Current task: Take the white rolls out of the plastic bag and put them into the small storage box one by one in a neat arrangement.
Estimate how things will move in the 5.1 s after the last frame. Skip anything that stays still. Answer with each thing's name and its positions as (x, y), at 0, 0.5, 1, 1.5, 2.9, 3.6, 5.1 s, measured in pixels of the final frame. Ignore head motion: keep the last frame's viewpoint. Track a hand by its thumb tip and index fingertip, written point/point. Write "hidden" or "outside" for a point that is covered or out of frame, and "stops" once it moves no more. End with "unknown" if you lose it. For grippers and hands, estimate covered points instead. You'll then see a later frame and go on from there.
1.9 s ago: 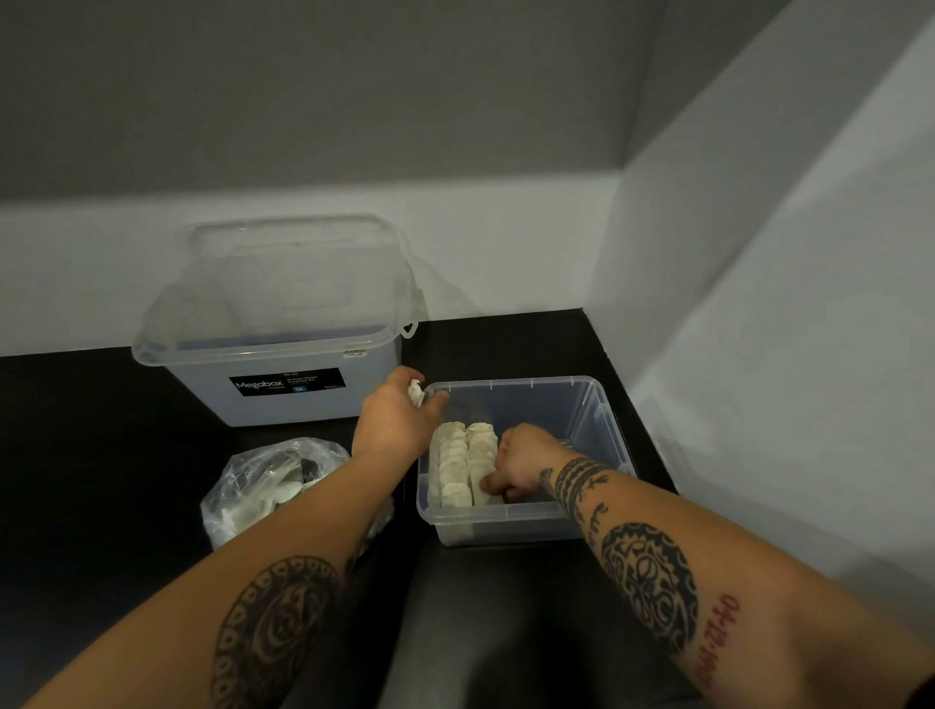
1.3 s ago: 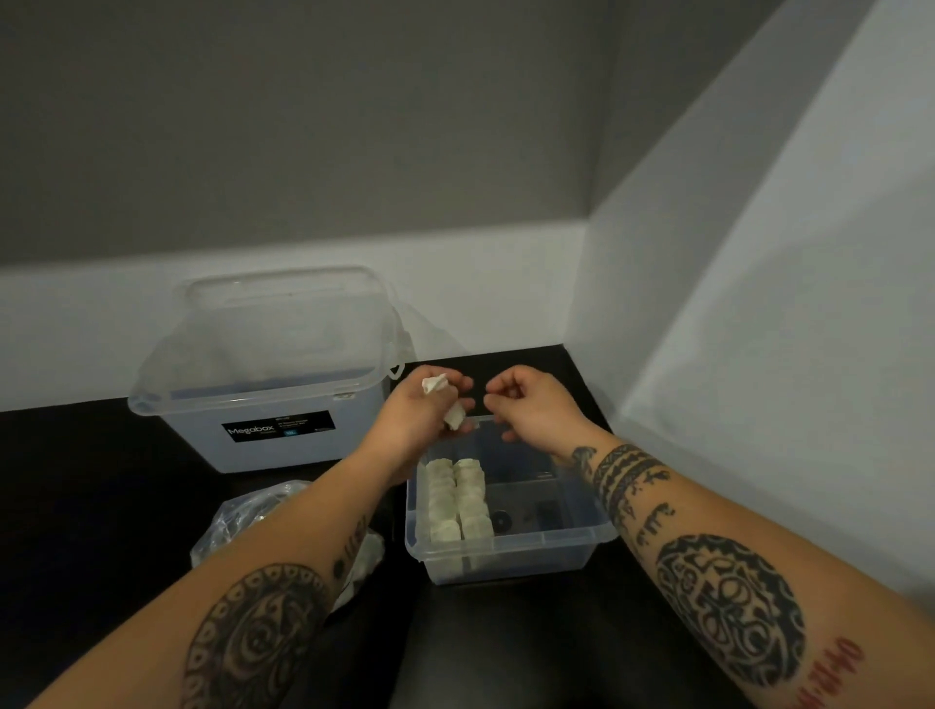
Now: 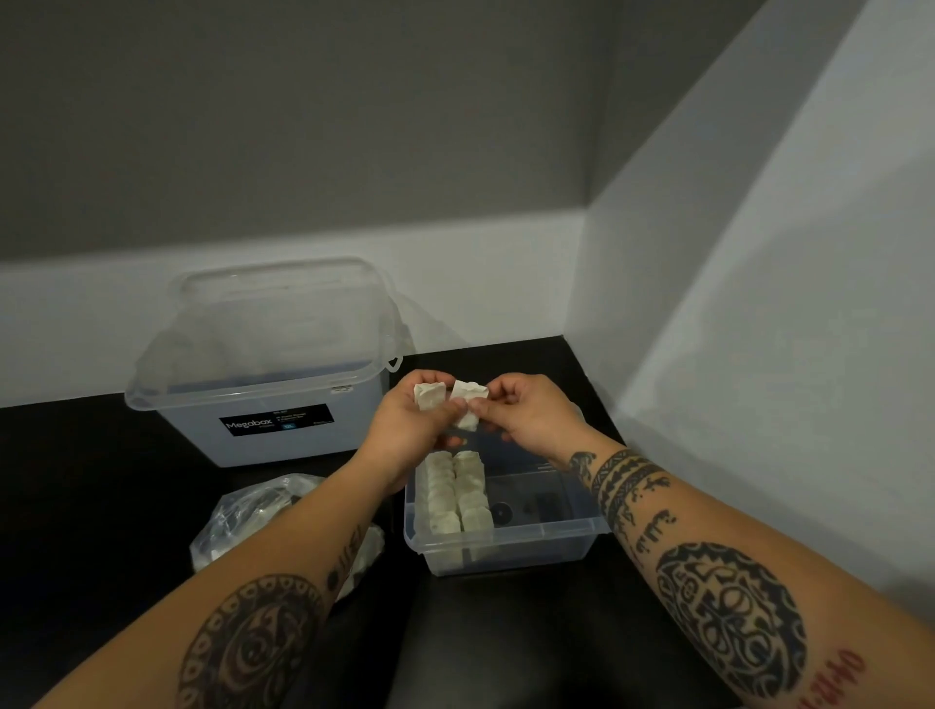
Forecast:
white roll: (469, 402) (481, 520) (471, 526) (475, 531) hidden hidden hidden
bunch of white rolls: (430, 395) (399, 429) (402, 430) (382, 401) (402, 433) (409, 435) (466, 451)
left hand: (461, 401)/(454, 383) (428, 426)/(407, 414) (426, 426)/(409, 416) (401, 397)/(388, 386) (430, 438)/(409, 416) (432, 440)/(415, 418) (473, 394)/(487, 384)
right hand: (470, 402)/(473, 403) (488, 523)/(496, 518) (474, 530)/(487, 524) (490, 519)/(502, 510) (488, 524)/(490, 527) (485, 534)/(496, 522) (465, 441)/(463, 436)

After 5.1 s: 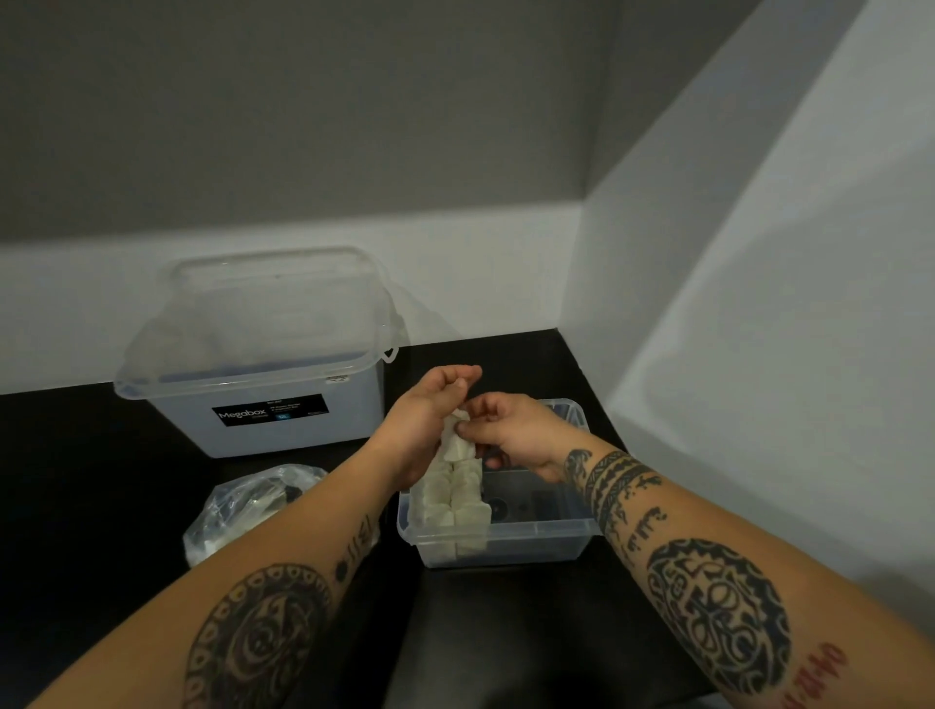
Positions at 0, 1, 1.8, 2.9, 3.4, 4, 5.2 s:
bunch of white rolls: (457, 439) (471, 517) (473, 518) hidden hidden hidden hidden
bunch of white rolls: hidden hidden hidden hidden (267, 532) (246, 509) (239, 520)
left hand: (464, 383)/(478, 373) (427, 423)/(414, 398) (421, 430)/(409, 397) (240, 508)/(249, 505) (234, 536)/(255, 526) (244, 501)/(246, 490) (232, 486)/(258, 488)
right hand: (456, 429)/(454, 424) (477, 525)/(478, 507) (498, 469)/(500, 472) (289, 532)/(293, 504) (299, 549)/(300, 540) (240, 490)/(260, 477) (222, 512)/(248, 494)

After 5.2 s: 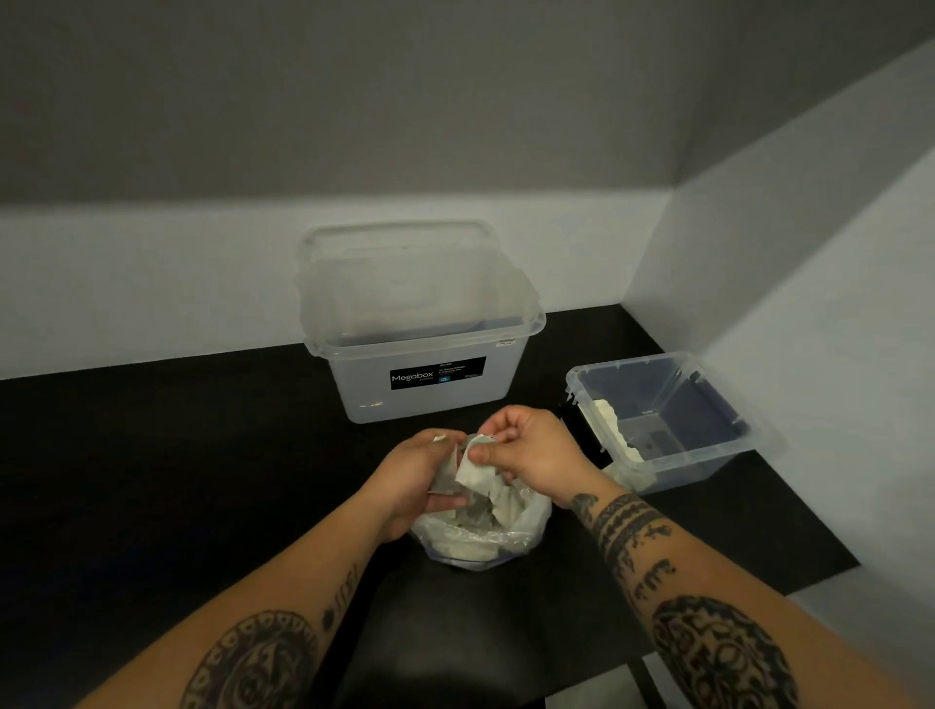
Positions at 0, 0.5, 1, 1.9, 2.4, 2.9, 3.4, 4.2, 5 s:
bunch of white rolls: (470, 465) (456, 460) (413, 446) (407, 466) (415, 474) (422, 440) (415, 432) (396, 452) (398, 452)
white roll: hidden hidden hidden hidden (457, 463) (471, 471) (458, 454) (404, 463) hidden
left hand: (454, 436)/(468, 439) (454, 425)/(473, 433) (428, 438)/(436, 412) (415, 466)/(429, 452) (428, 434)/(436, 440) (455, 450)/(446, 434) (449, 442)/(443, 420) (402, 434)/(409, 418) (404, 437)/(413, 417)
right hand: (467, 457)/(478, 441) (469, 438)/(468, 433) (469, 453)/(466, 455) (432, 518)/(435, 519) (471, 471)/(475, 466) (493, 490)/(487, 467) (466, 457)/(460, 448) (455, 466)/(451, 474) (452, 455)/(457, 449)

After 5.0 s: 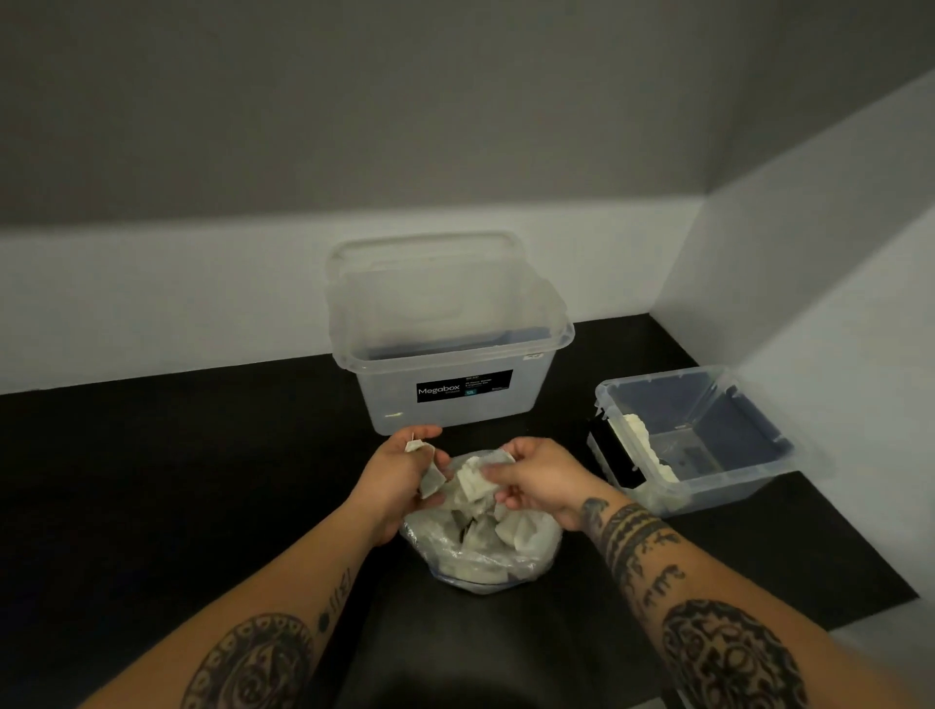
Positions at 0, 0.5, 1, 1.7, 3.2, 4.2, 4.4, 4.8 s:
bunch of white rolls: (425, 466) (458, 482) (460, 477) (452, 449) (464, 463) (450, 444) (442, 434) (441, 460)
white roll: (476, 479) (487, 466) (494, 460) (534, 439) (498, 441) (479, 422) (473, 409) (470, 455)
left hand: (432, 451)/(440, 431) (453, 418)/(485, 450) (472, 438)/(487, 436) (472, 432)/(463, 429) (491, 446)/(497, 438) (465, 418)/(473, 426) (460, 410)/(470, 415) (427, 396)/(479, 440)
right hand: (480, 471)/(485, 464) (502, 461)/(490, 446) (498, 455)/(489, 427) (528, 443)/(524, 419) (486, 422)/(482, 426) (503, 411)/(498, 419) (491, 401)/(490, 404) (478, 426)/(477, 427)

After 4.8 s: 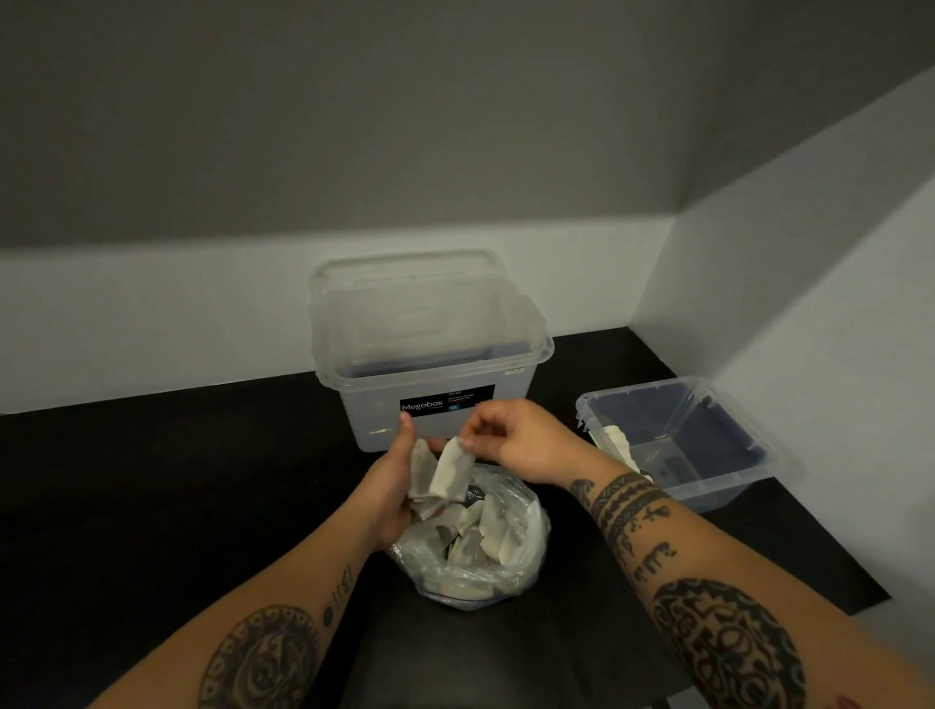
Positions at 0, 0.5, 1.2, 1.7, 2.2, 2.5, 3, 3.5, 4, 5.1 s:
bunch of white rolls: (425, 475) (404, 477) (400, 470) (514, 419) (626, 370) (600, 363) (577, 395) (574, 398) (607, 388) (645, 371)
white roll: hidden hidden (463, 478) (549, 409) (661, 353) (662, 396) (639, 439) (629, 436) stops
left hand: (410, 411)/(462, 453) (424, 463)/(429, 442) (423, 451)/(425, 444) (551, 404)/(548, 407) (650, 360)/(653, 364) (623, 351)/(622, 358) (595, 393)/(585, 393) (594, 393)/(582, 392) (607, 342)/(601, 347) (674, 358)/(664, 359)
right hand: (460, 440)/(459, 441) (465, 469)/(460, 467) (465, 459)/(453, 461) (550, 410)/(549, 407) (660, 366)/(662, 359) (664, 401)/(664, 398) (650, 438)/(645, 434) (633, 436)/(642, 439) (654, 413)/(654, 415) (677, 371)/(671, 365)

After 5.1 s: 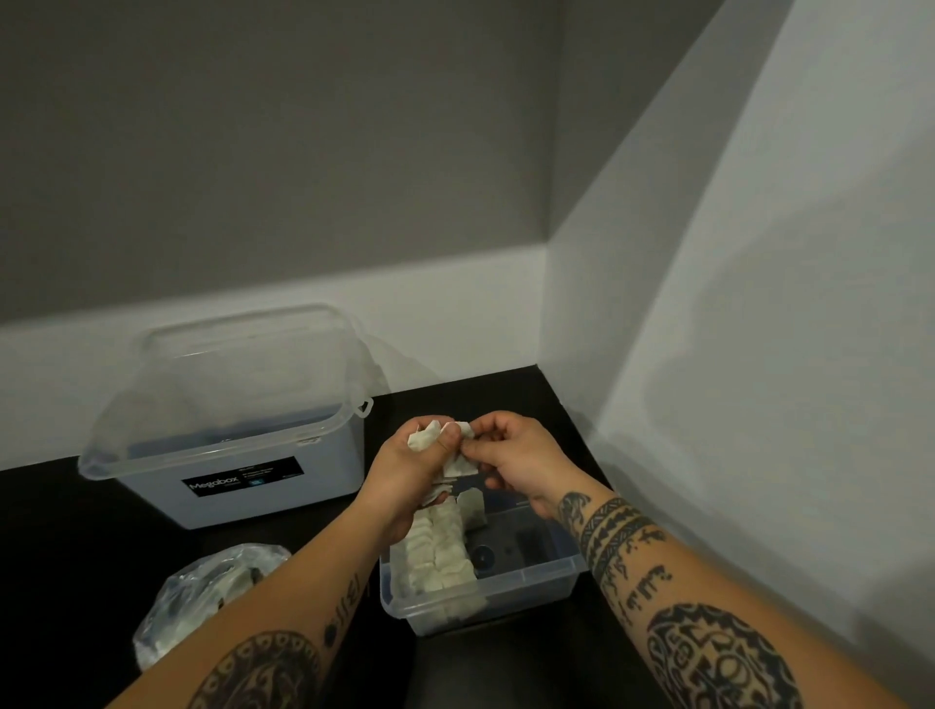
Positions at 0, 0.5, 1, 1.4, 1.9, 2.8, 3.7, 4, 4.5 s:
bunch of white rolls: (427, 441) (421, 443) (401, 440) (401, 439) (412, 453) (420, 442) (399, 449) stops
white roll: (460, 447) (455, 442) (478, 517) (475, 515) stops
white roll: hidden hidden hidden hidden hidden (460, 440) (479, 524) stops
left hand: (459, 425)/(459, 425) (452, 438)/(452, 429) (426, 427)/(424, 415) (430, 429)/(423, 420) (413, 443)/(413, 421) (450, 434)/(450, 431) (422, 435)/(420, 434) (425, 434)/(421, 434) (418, 428)/(411, 424)
right hand: (460, 442)/(461, 432) (460, 438)/(458, 431) (488, 509)/(491, 502) (483, 509)/(487, 510) (488, 503)/(490, 499) (461, 433)/(461, 418) (491, 512)/(490, 506) (487, 511)/(492, 506) (504, 502)/(506, 501)

